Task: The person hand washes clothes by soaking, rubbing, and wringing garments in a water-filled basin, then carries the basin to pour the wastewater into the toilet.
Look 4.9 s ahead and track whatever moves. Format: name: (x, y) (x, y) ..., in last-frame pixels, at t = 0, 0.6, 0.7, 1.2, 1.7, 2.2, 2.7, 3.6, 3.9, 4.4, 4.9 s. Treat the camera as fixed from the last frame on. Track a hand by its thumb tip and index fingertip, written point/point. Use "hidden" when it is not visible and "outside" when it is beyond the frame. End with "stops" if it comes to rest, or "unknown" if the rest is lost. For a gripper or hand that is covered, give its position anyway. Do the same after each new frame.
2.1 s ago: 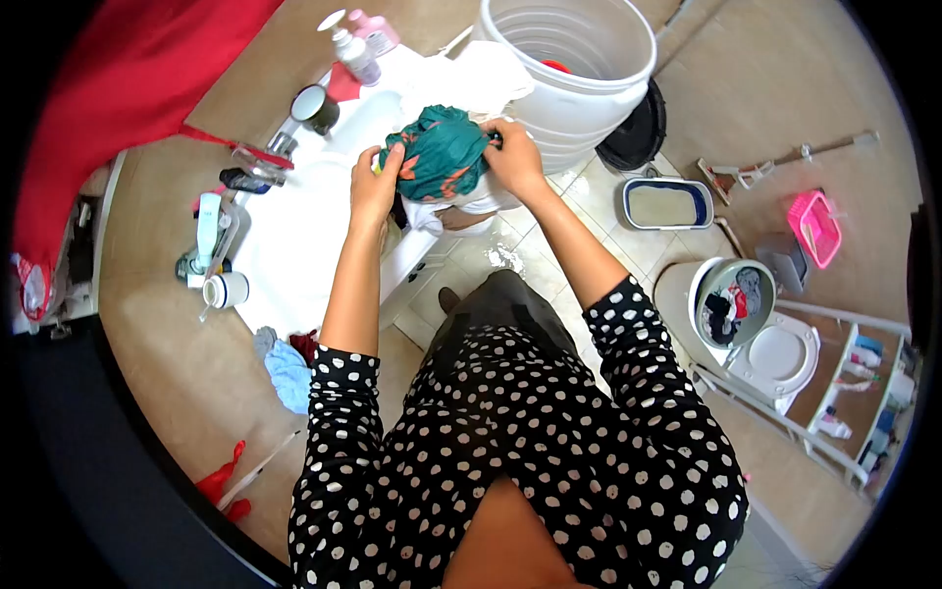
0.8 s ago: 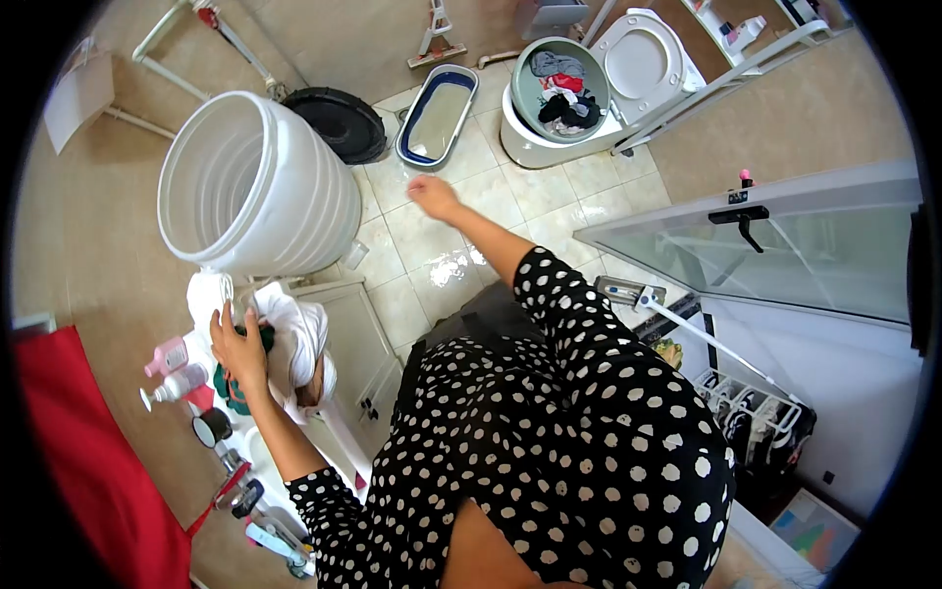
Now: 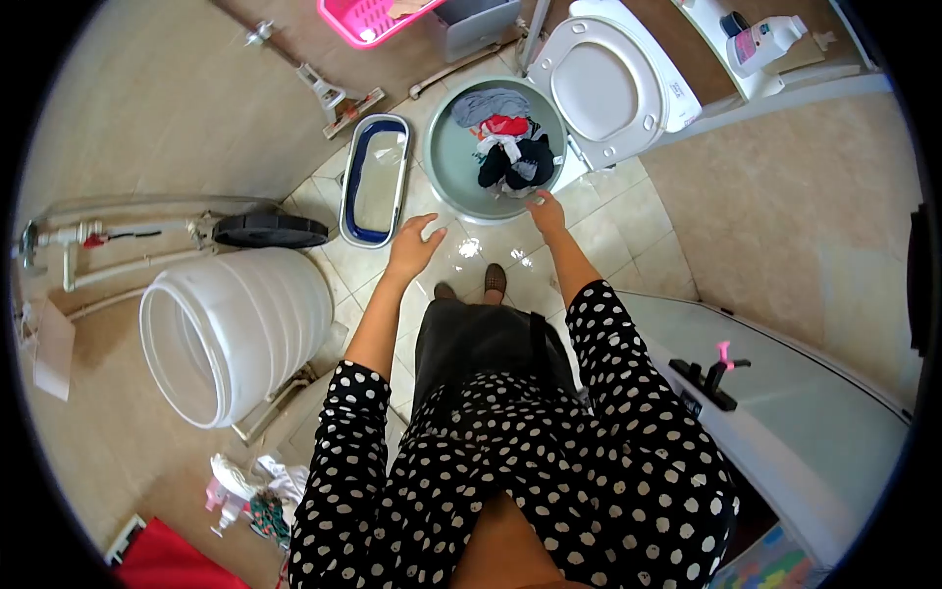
gray garment: (489, 106) (489, 106) (495, 105) (492, 145) (466, 143) (287, 363) outside (345, 565) (346, 559) (351, 529) (349, 555)
black garment: (518, 163) (518, 163) (517, 162) (519, 169) (530, 133) (445, 192) (319, 511) (322, 549) (317, 532) (318, 506) (323, 544)
left hand: (443, 234)/(433, 218) (475, 132)/(474, 99) (479, 131)/(472, 94) (492, 170)/(492, 158) (455, 153)/(467, 138) (278, 434)/(256, 394) outside (342, 579)/(353, 580) (344, 552)/(331, 562) (347, 531)/(350, 527) (344, 548)/(337, 545)
right hand: (525, 205)/(536, 193) (519, 168)/(507, 150) (519, 171)/(511, 159) (519, 171)/(530, 155) (528, 150)/(542, 122) (448, 219)/(454, 177) (322, 533)/(295, 524) (313, 557)/(310, 556) (329, 543)/(318, 544) (331, 521)/(329, 514) (315, 556)/(313, 548)

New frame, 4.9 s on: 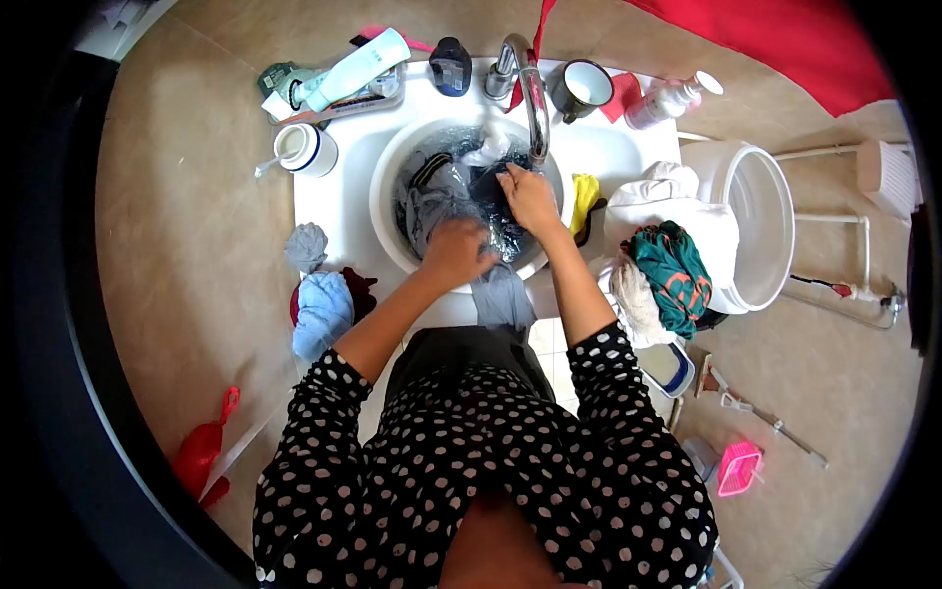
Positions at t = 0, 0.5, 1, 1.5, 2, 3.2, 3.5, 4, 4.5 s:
gray garment: (446, 228) (478, 236) (464, 231) (466, 226) (471, 243) stops
black garment: (496, 194) (495, 174) (481, 168) (488, 177) (499, 192) (500, 179) (501, 183) (474, 180) (472, 179)
left hand: (490, 261)/(486, 229) (463, 221)/(454, 210) (476, 223)/(470, 178) (481, 194)/(467, 182) (543, 197)/(517, 197) (504, 199)/(504, 185) (472, 173)/(468, 157) (454, 218)/(444, 177) (450, 191)/(450, 185)
right hand: (500, 174)/(506, 173) (521, 168)/(520, 147) (485, 207)/(488, 173) (521, 182)/(518, 176) (515, 177)/(486, 172) (521, 176)/(513, 176) (509, 177)/(500, 170) (496, 184)/(510, 154) (482, 189)/(492, 179)

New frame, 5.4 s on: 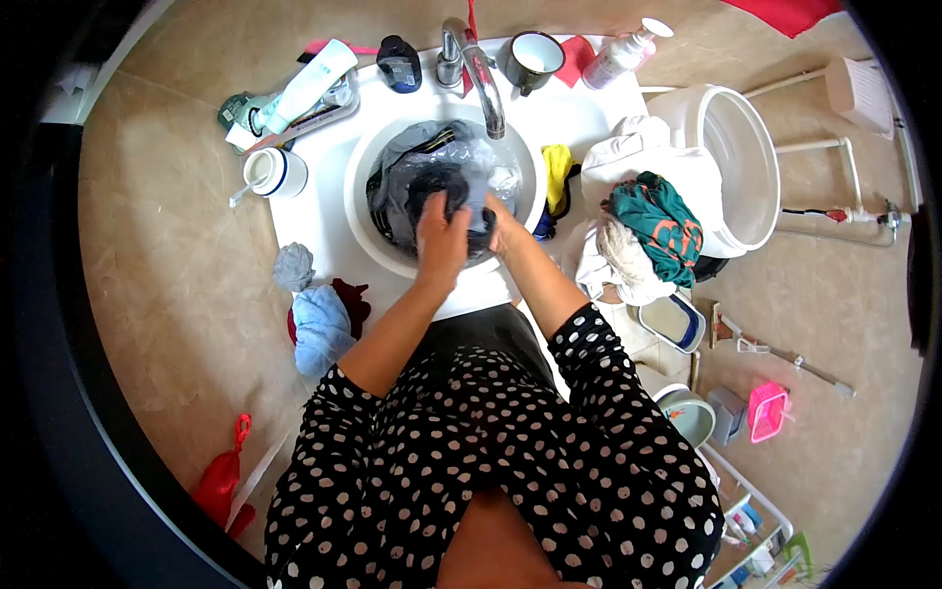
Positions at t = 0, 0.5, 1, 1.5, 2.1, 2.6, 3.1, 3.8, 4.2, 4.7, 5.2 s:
black garment: (449, 199) (444, 170) (448, 168) (446, 164) (444, 178) (443, 182) (448, 187) (417, 197) (462, 187) (434, 210) (432, 187)
left hand: (467, 208)/(459, 197) (359, 170)/(355, 168) (420, 204)/(419, 172) (440, 171)/(431, 165) (372, 171)/(360, 182) (446, 224)/(424, 191) (436, 211)/(422, 197) (401, 187)/(427, 181) (443, 207)/(470, 196) (413, 212)/(474, 212) (426, 186)/(430, 173)
right hand: (472, 173)/(446, 187) (514, 156)/(509, 158) (475, 160)/(476, 153) (469, 161)/(477, 155) (496, 165)/(490, 168) (463, 198)/(474, 178) (459, 200)/(468, 197) (500, 248)/(493, 221) (522, 175)/(492, 171) (474, 219)/(482, 201) (502, 179)/(497, 183)

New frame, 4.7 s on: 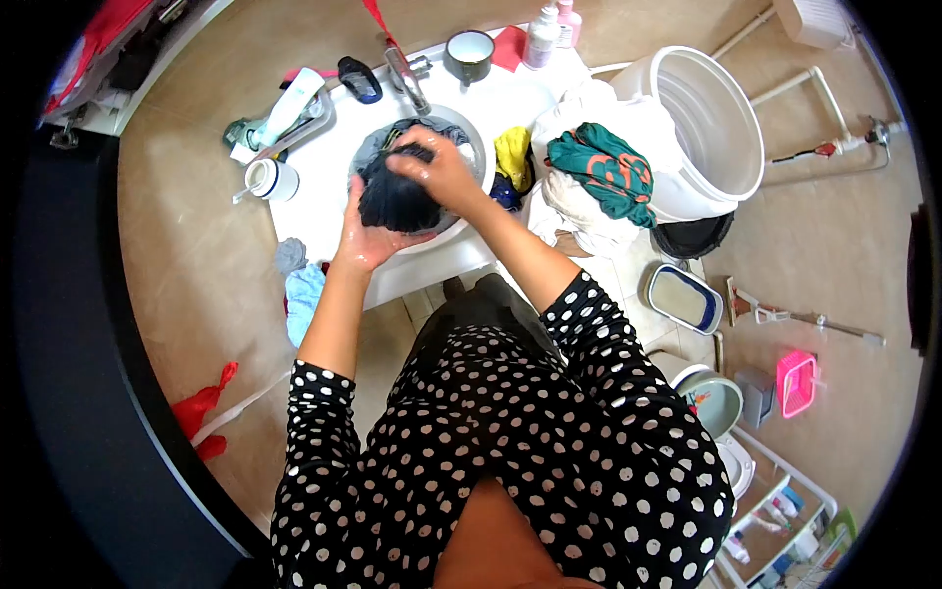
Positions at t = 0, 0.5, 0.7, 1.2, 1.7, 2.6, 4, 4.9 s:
gray garment: (439, 140) (439, 140) (439, 140) (439, 140) (439, 140) (439, 140) (417, 192) (406, 187)
black garment: (399, 193) (397, 175) (413, 178) (428, 219) (470, 188) (585, 169) (594, 173) (594, 173)
left hand: (353, 174)/(409, 173) (367, 158)/(374, 151) (396, 160)/(390, 166) (426, 204)/(413, 201) (426, 174)/(440, 181) (470, 181)/(471, 184) (410, 179)/(404, 149) (423, 179)/(408, 149)
right hand: (392, 167)/(399, 154) (413, 135)/(415, 142) (429, 139)/(424, 149) (420, 195)/(412, 204) (522, 164)/(513, 149) (629, 177)/(644, 156) (434, 169)/(444, 158) (433, 165)/(423, 145)

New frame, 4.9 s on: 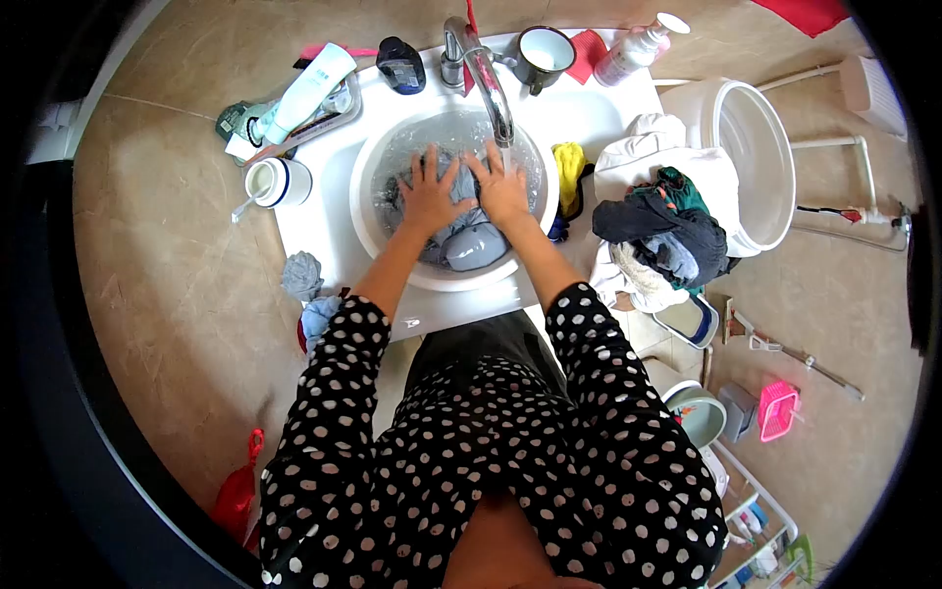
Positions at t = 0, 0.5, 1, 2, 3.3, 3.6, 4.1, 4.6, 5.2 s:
gray garment: (456, 218) (455, 213) (456, 210) (475, 196) (452, 211) (447, 215) (451, 222) (442, 218) (452, 213)
left hand: (469, 200)/(453, 159) (515, 205)/(508, 192) (440, 207)/(425, 156) (520, 196)/(494, 205) (443, 213)/(445, 188) (419, 225)/(417, 181) (446, 230)/(432, 196) (411, 198)/(401, 176) (441, 220)/(438, 190)
right hand: (482, 185)/(473, 158) (484, 163)/(466, 164) (488, 186)/(485, 149) (489, 167)/(464, 169) (457, 184)/(447, 168) (474, 233)/(469, 177) (477, 198)/(472, 184) (481, 193)/(478, 170) (477, 199)/(474, 189)

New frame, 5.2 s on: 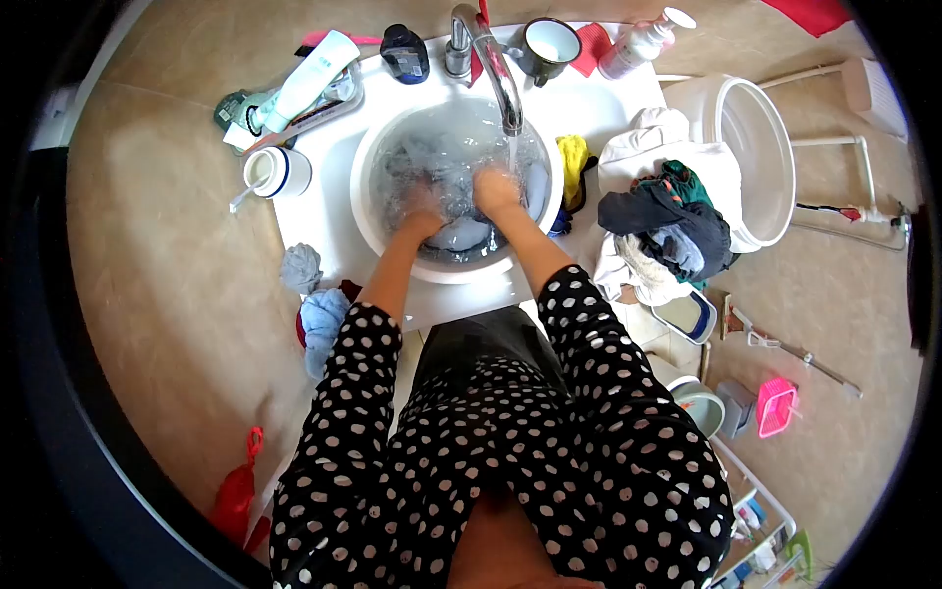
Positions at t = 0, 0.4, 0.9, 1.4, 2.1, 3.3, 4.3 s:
gray garment: (456, 203) (451, 199) (485, 243) (518, 249) (456, 255) (693, 272) (723, 259)
left hand: (442, 211)/(439, 181) (404, 203)/(417, 216) (406, 196)/(432, 189) (477, 246)/(508, 233) (410, 212)/(438, 196) (676, 247)/(652, 225) (712, 284)/(717, 248)
right hand: (480, 190)/(477, 180) (444, 193)/(428, 170) (547, 247)/(493, 227) (541, 190)/(510, 182) (479, 245)/(476, 220) (738, 247)/(730, 222) (730, 263)/(741, 239)

